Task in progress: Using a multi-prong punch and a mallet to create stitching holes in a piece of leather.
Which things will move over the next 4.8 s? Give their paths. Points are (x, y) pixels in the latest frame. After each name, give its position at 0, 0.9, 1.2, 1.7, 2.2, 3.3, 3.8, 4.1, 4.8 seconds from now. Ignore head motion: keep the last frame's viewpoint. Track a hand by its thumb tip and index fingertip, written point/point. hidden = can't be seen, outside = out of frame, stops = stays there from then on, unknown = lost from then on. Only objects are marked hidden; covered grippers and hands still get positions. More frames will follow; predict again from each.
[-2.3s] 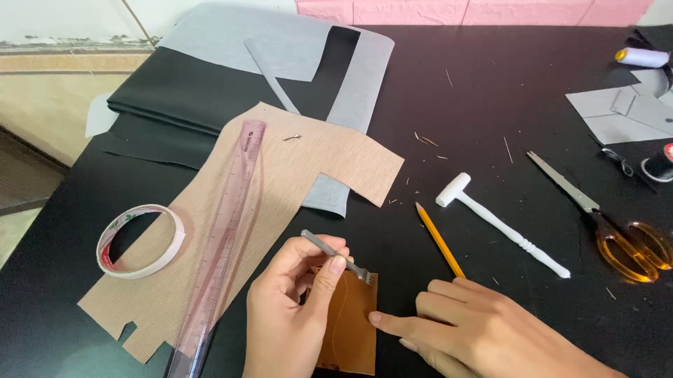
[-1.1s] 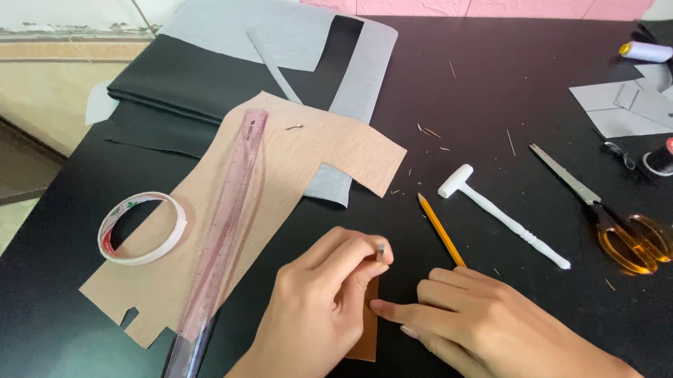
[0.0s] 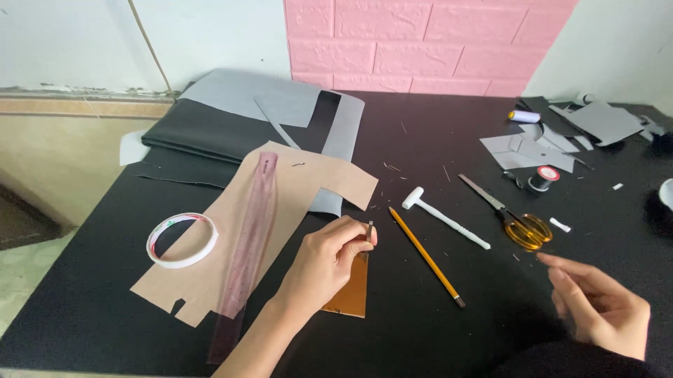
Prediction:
white mallet: (445, 218) (445, 218) (451, 221) (420, 187) (457, 195) (477, 181) (487, 172) (477, 183) (462, 177)
right hand: (553, 271)/(544, 257) (482, 251)/(478, 233) (482, 235)/(486, 237) (481, 216)/(474, 222) (508, 234)/(497, 233) (525, 225)/(521, 240) (531, 213)/(504, 229) (526, 218)/(502, 233) (501, 211)/(495, 230)

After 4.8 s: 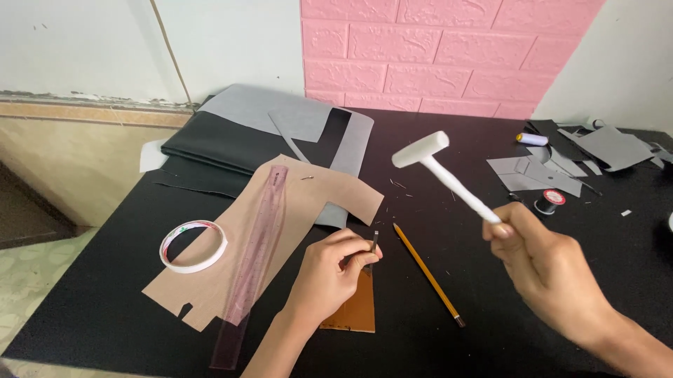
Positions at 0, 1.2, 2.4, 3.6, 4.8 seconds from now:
white mallet: (463, 193) (444, 235) (468, 209) (452, 224) (445, 234)
small brown leather piece: (351, 300) (351, 300) (350, 300) (384, 315) (361, 314)
left hand: (368, 254)/(378, 257) (370, 254)/(378, 259) (370, 252)/(377, 259) (380, 265)/(381, 263) (375, 262)/(381, 259)
right hand: (500, 228)/(495, 246) (501, 255)/(491, 250) (521, 242)/(509, 256) (502, 255)/(497, 262) (481, 254)/(501, 302)

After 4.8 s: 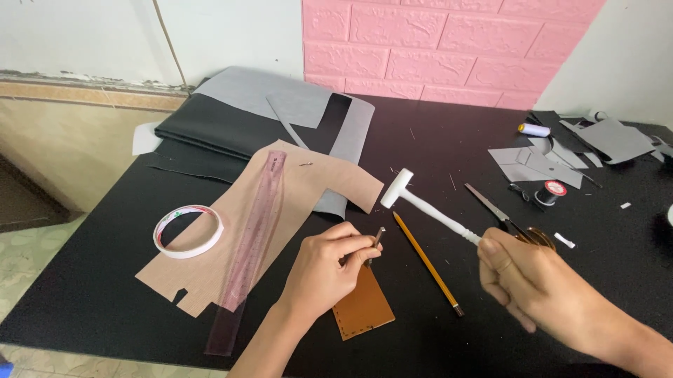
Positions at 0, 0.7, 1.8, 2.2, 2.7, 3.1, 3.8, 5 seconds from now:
white mallet: (447, 222) (489, 186) (443, 240) (468, 207) (467, 206) (466, 206) (452, 221) (446, 240)
small brown leather piece: (360, 300) (360, 300) (360, 300) (360, 300) (356, 300) (351, 279) (354, 285) (354, 285)
right hand: (483, 242)/(502, 291) (507, 233)/(490, 255) (497, 270)/(502, 272) (516, 262)/(525, 264) (516, 247)/(519, 282) (519, 238)/(516, 276) (505, 249)/(508, 279) (501, 271)/(506, 266)

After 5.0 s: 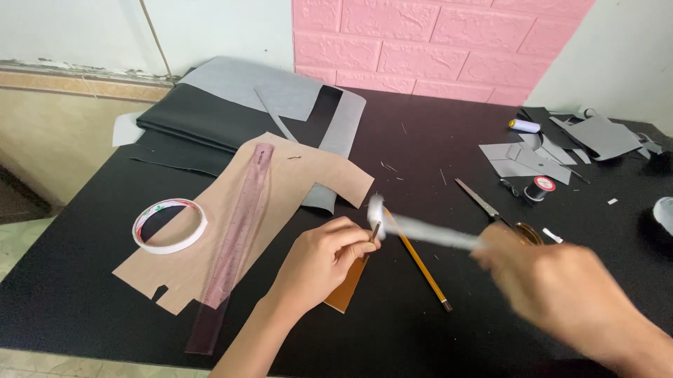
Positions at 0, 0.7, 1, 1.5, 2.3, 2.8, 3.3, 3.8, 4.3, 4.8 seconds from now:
metal multi-prong punch: (373, 235) (371, 231) (371, 230) (371, 232) (372, 234) (371, 234) (371, 233) (375, 239) (359, 228) (343, 217)
white mallet: (436, 234) (422, 282) (565, 167) (465, 201) (500, 176) (467, 197) (459, 211) (458, 202) (456, 203) (455, 208)
small brown leather piece: (343, 279) (343, 279) (343, 279) (343, 279) (343, 279) (343, 279) (343, 279) (343, 279) (345, 281) (336, 264)
left hand: (370, 245)/(376, 245) (361, 243)/(375, 242) (368, 243)/(375, 240) (368, 245)/(375, 241) (367, 247)/(376, 242) (367, 245)/(375, 242) (370, 249)/(374, 244) (371, 250)/(374, 248) (361, 236)/(362, 241) (341, 216)/(350, 201)
right hand: (490, 265)/(495, 261) (485, 288)/(482, 303) (520, 239)/(509, 236) (500, 253)/(498, 271) (550, 224)/(543, 251) (523, 248)/(524, 256) (499, 248)/(509, 269) (502, 238)/(509, 268) stops

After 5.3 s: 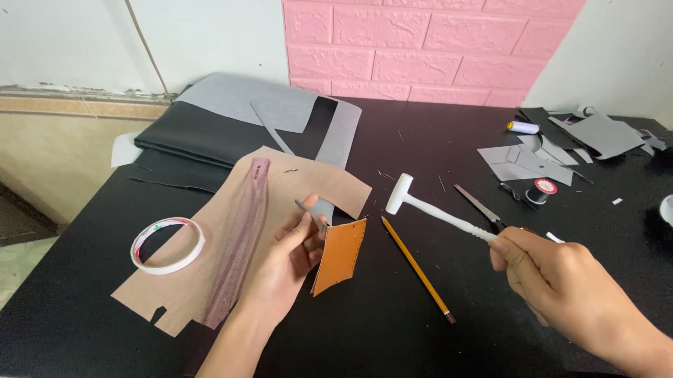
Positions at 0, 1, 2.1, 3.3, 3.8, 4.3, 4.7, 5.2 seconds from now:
metal multi-prong punch: (313, 215) (361, 247) (363, 249) (365, 250) (358, 246) (362, 246) (357, 245) (334, 229)
white mallet: (450, 218) (448, 220) (438, 227) (483, 204) (460, 240) (443, 264) stops
small brown leather piece: (339, 255) (341, 299) (337, 294) stops
left hand: (306, 217)/(318, 196) (364, 257)/(370, 253) (359, 256)/(370, 257) (360, 256)/(371, 256) (359, 252)/(367, 248) (358, 253)/(356, 259) (346, 252)/(350, 259) (336, 231)/(341, 239)
right hand: (501, 246)/(508, 280) (499, 247)/(507, 280) (502, 265)/(505, 279) (540, 240)/(532, 266) (497, 252)/(509, 289) (422, 310)/(454, 310) (377, 359)/(347, 304) (384, 359)/(348, 308)

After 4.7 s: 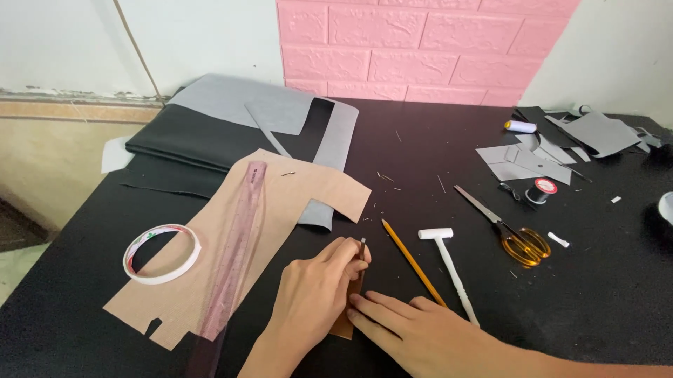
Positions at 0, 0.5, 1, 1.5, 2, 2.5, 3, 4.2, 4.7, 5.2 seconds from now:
metal multi-prong punch: (362, 253) (337, 238) (338, 248) (336, 262) (336, 263) (337, 265) (344, 262) (355, 263) (367, 265) (346, 261)
left hand: (350, 261)/(355, 268) (340, 240)/(345, 247) (338, 250)/(345, 255) (338, 267)/(344, 270) (339, 267)/(344, 270) (339, 267)/(344, 271) (343, 268)/(351, 271) (355, 272)/(360, 273) (363, 272)/(364, 281) (346, 264)/(350, 270)
right hand: (384, 371)/(352, 314) (391, 370)/(353, 318) outside/(353, 321) outside/(353, 322) outside/(353, 324) outside/(353, 324) outside/(349, 322) (476, 265)/(483, 281) (492, 261)/(492, 283) (429, 340)/(412, 310)

